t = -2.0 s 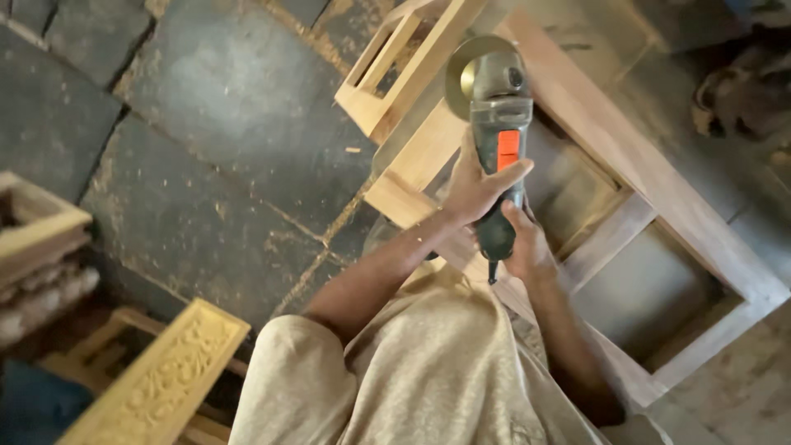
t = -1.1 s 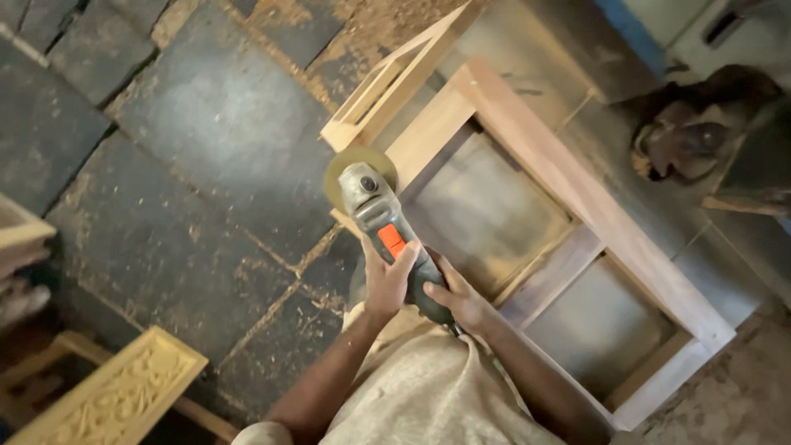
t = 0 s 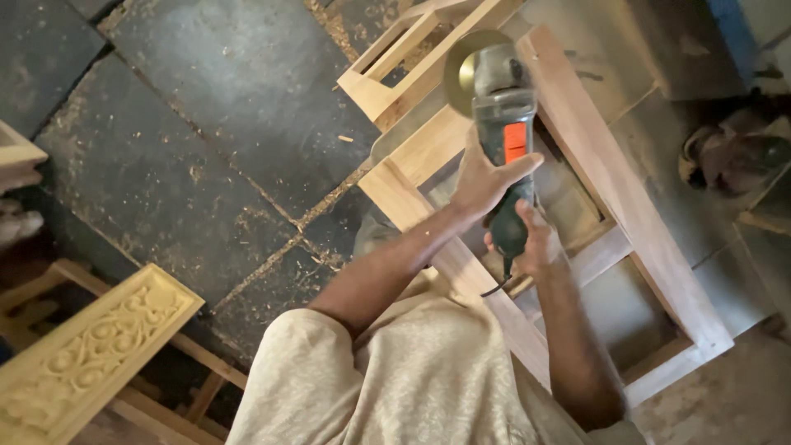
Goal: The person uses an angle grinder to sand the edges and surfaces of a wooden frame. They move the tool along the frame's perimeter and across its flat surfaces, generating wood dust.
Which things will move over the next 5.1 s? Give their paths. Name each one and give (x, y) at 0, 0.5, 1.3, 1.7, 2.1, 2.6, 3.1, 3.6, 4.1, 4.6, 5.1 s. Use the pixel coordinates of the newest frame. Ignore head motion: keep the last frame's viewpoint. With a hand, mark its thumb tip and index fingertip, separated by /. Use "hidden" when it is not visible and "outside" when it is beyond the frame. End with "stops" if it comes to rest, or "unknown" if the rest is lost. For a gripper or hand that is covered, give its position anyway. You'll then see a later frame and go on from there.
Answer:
angle grinder with orange switch: (506, 138) (415, 195) (597, 132) (576, 149) (506, 171) (451, 188) (417, 222) (493, 179) (555, 141) (418, 221) (399, 264)
left hand: (537, 158)/(502, 125) (442, 211)/(425, 192) (639, 154)/(606, 117) (609, 174)/(578, 131) (536, 191)/(503, 153) (476, 209)/(448, 176) (440, 238)/(404, 205) (525, 192)/(496, 166) (590, 160)/(545, 123) (441, 238)/(413, 212) (424, 277)/(389, 244)
right hand: (525, 202)/(499, 205) (445, 251)/(438, 226) (607, 196)/(574, 196) (590, 212)/(557, 215) (529, 225)/(505, 228) (480, 243)/(460, 239) (451, 271)/(438, 269) (522, 233)/(507, 235) (581, 199)/(547, 201) (457, 269)/(442, 269) (441, 309)/(432, 285)

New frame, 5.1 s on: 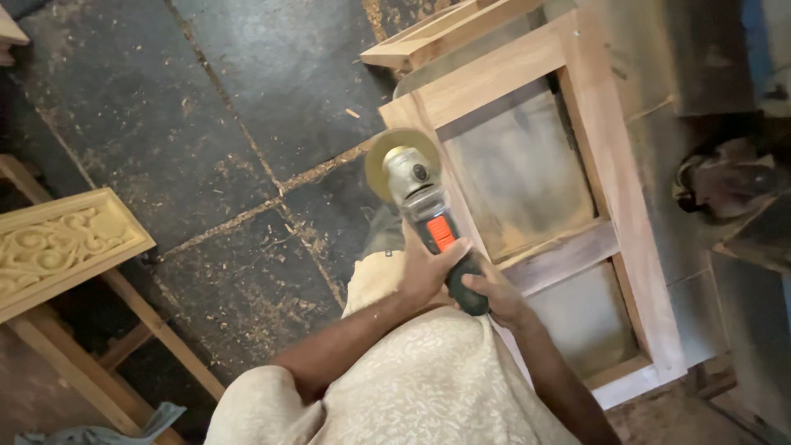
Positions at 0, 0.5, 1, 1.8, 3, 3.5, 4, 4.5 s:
angle grinder with orange switch: (434, 226) (526, 125) (566, 70) (449, 56) (470, 31) (551, 8) (420, 115) (412, 189)
left hand: (465, 240)/(431, 204) (562, 144)/(539, 107) (601, 89)/(581, 60) (473, 76)/(462, 53) (497, 47)/(486, 22) (582, 24)/outside (447, 130)/(429, 110) (439, 208)/(411, 168)
right hand: (467, 277)/(454, 255) (530, 188)/(510, 187) (560, 138)/(540, 133) (460, 117)/(452, 99) (474, 97)/(462, 94) (548, 80)/(519, 89) (444, 174)/(428, 178) (431, 242)/(419, 232)

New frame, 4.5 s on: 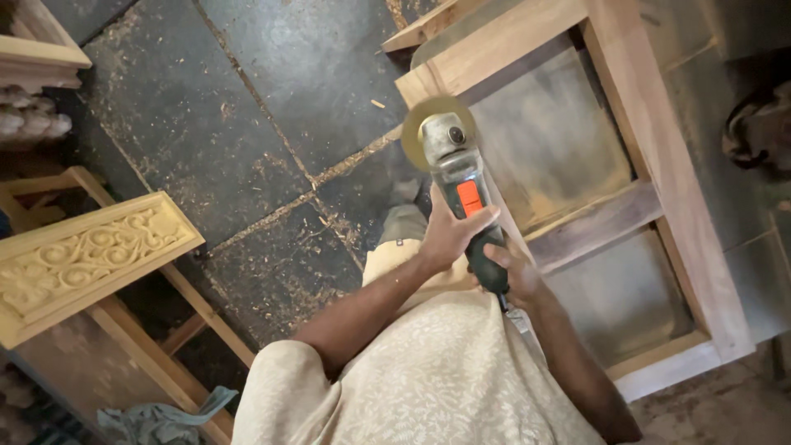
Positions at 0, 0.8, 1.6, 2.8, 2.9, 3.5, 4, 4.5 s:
angle grinder with orange switch: (463, 194) (541, 319) (563, 305) (533, 83) (540, 66) (623, 194) (653, 290) (668, 312)
left hand: (494, 209)/(461, 173) (574, 364)/(565, 302) (584, 342)/(574, 285) (563, 114)/(543, 77) (566, 98)/(551, 60) (643, 229)/(644, 192) (665, 323)/(677, 289) (676, 346)/(681, 316)
right hand: (488, 245)/(474, 236) (522, 366)/(509, 344) (535, 350)/(527, 325) (505, 161)/(512, 134) (512, 145)/(512, 120) (585, 244)/(578, 215) (616, 326)/(605, 295) (623, 340)/(611, 316)

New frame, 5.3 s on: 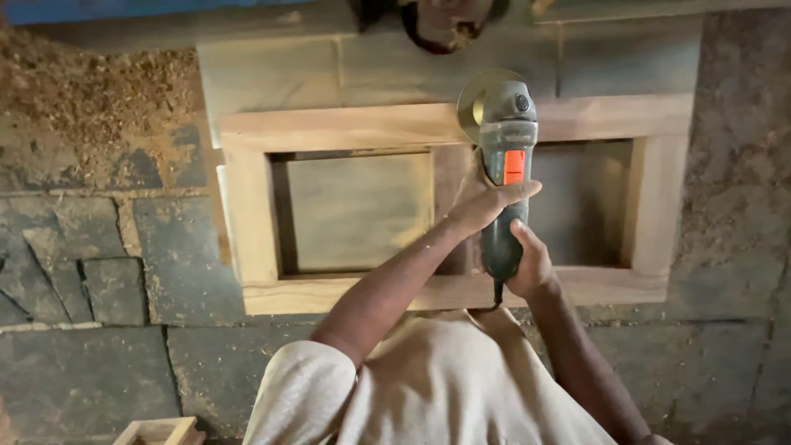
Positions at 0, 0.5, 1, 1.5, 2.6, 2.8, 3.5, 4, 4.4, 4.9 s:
angle grinder with orange switch: (507, 167) (421, 158) (317, 166) (248, 199) (492, 206) (518, 206) (499, 189) (295, 219) (226, 231) (329, 214)
left hand: (534, 184)/(509, 153) (442, 177)/(418, 141) (329, 181)/(309, 153) (261, 205)/(250, 184) (521, 224)/(497, 186) (546, 225)/(531, 196) (519, 212)/(505, 163) (296, 232)/(278, 201) (229, 236)/(211, 220) (346, 219)/(319, 193)
right hand: (519, 221)/(490, 225) (447, 209)/(422, 222) (354, 214)/(340, 227) (289, 241)/(289, 238) (505, 258)/(485, 254) (527, 260)/(505, 256) (509, 239)/(480, 238) (337, 260)/(332, 261) (272, 266)/(272, 265) (364, 257)/(360, 251)

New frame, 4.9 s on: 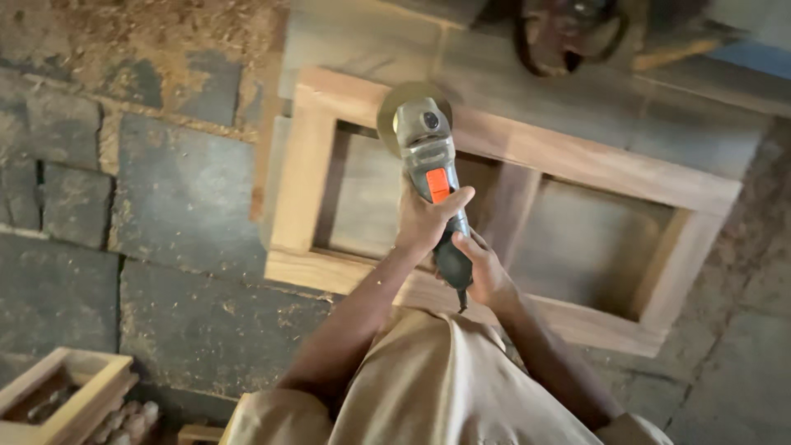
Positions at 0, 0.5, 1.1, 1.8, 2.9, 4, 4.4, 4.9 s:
angle grinder with orange switch: (434, 183) (559, 196) (633, 208) (350, 189) (500, 215) (392, 203) (353, 190) (452, 193)
left hand: (468, 191)/(431, 159) (601, 211)/(558, 173) (674, 229)/(657, 189) (360, 197)/(335, 170) (538, 230)/(502, 196) (412, 215)/(380, 179) (378, 199)/(347, 174) (483, 205)/(437, 172)
right hand: (459, 233)/(442, 227) (568, 249)/(538, 245) (626, 260)/(595, 253) (397, 228)/(386, 231) (528, 263)/(509, 252) (438, 244)/(429, 241) (405, 231)/(401, 212) (495, 235)/(479, 227)

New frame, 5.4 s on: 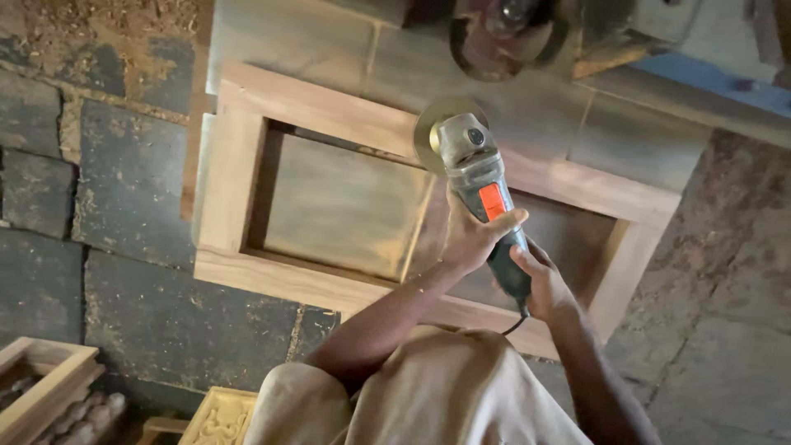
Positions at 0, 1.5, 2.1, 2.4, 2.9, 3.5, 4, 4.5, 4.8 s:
angle grinder with orange switch: (484, 199) (593, 189) (442, 119) (388, 95) (435, 128) (602, 158) (681, 139) (672, 101) (622, 102)
left hand: (521, 213)/(477, 170) (622, 215)/(598, 179) (469, 135)/(450, 107) (411, 109)/(394, 91) (453, 144)/(442, 121) (607, 180)/(600, 150) (694, 162)/(683, 150) (681, 119)/(668, 110) (631, 119)/(624, 100)
right hand: (517, 248)/(500, 233) (580, 238)/(551, 235) (445, 176)/(427, 180) (395, 155)/(387, 156) (443, 189)/(433, 168) (588, 203)/(571, 190) (647, 178)/(624, 172) (642, 140)/(616, 141) (592, 150)/(578, 147)

